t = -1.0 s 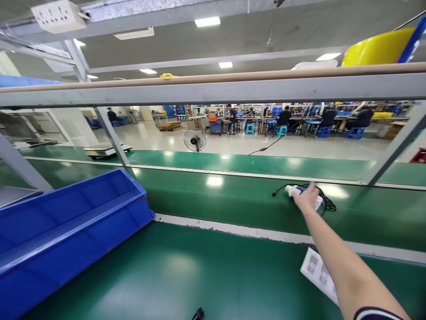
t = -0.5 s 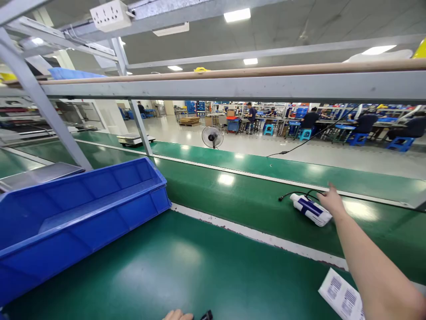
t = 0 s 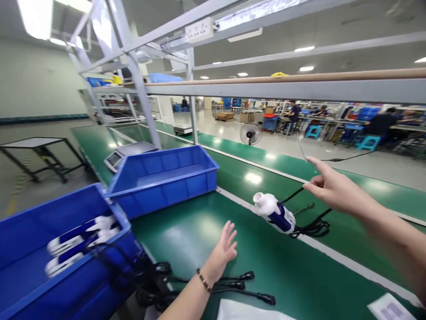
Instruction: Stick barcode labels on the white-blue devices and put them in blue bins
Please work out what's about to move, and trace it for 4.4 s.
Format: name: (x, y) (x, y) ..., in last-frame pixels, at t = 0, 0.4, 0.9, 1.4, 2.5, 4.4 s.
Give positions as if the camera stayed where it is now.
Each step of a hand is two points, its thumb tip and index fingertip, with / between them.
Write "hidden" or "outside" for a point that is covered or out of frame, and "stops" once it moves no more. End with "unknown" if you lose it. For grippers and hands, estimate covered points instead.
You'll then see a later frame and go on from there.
white-blue device with black cord: (275, 213) (200, 254) (218, 252) (219, 267) (220, 265) (216, 267)
barcode label: (301, 148) (195, 151) (216, 219) (233, 274) (220, 278) (213, 275)
left hand: (233, 250)/(230, 221) (181, 255)/(219, 246) (210, 287)/(211, 246) (214, 299)/(207, 264) (211, 300)/(206, 262) unknown
right hand: (305, 185)/(306, 158) (217, 192)/(212, 156) unknown

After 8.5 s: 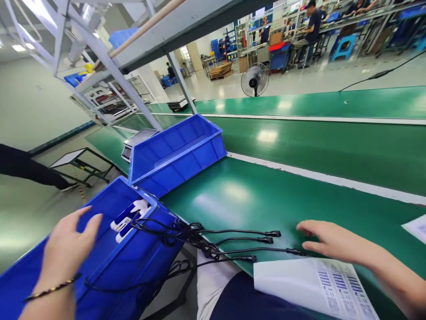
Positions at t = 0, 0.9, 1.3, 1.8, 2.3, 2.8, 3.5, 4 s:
barcode label: (328, 284) (328, 284) (328, 284) (296, 260) (304, 251) (288, 186) (283, 187) (287, 189)
partly used barcode label sheet: (313, 286) (300, 263) (285, 258) (284, 263) (284, 257) (285, 249) (289, 231) (289, 231)
right hand: (301, 241)/(296, 234) (308, 249)/(307, 249) (297, 241)/(292, 240) (290, 242)/(291, 246) (311, 247)/(309, 254) (289, 188)/(286, 189) (284, 189)/(286, 194) (284, 190)/(286, 196)

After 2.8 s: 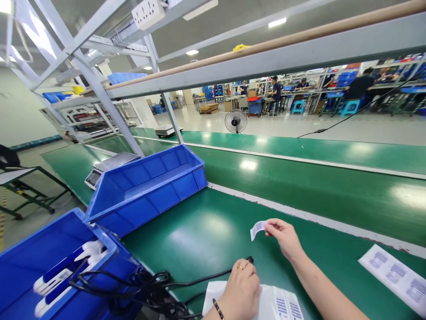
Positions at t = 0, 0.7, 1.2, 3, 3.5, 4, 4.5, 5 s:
barcode label: (259, 228) (257, 228) (260, 230) hidden hidden (246, 228) (247, 218) (246, 223)
partly used barcode label sheet: (262, 303) (263, 277) stops
left hand: (255, 287)/(257, 288) (257, 276)/(254, 277) (256, 273)/(255, 270) unknown

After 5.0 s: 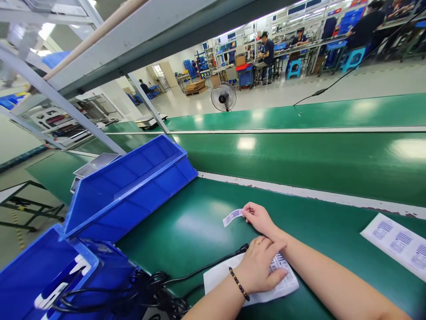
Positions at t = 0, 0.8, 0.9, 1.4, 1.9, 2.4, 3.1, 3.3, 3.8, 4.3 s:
barcode label: (233, 217) (232, 215) (233, 216) (231, 214) (234, 213) (234, 211) (233, 212) (236, 212) (233, 213) (236, 208)
left hand: (286, 274)/(284, 244) (287, 280)/(285, 253) (287, 280)/(282, 242) (288, 285)/(284, 245) (290, 287)/(285, 251) (294, 298)/(292, 253) (294, 299)/(289, 247) (292, 295)/(283, 241) (296, 299)/(292, 248) (292, 291)/(289, 263)

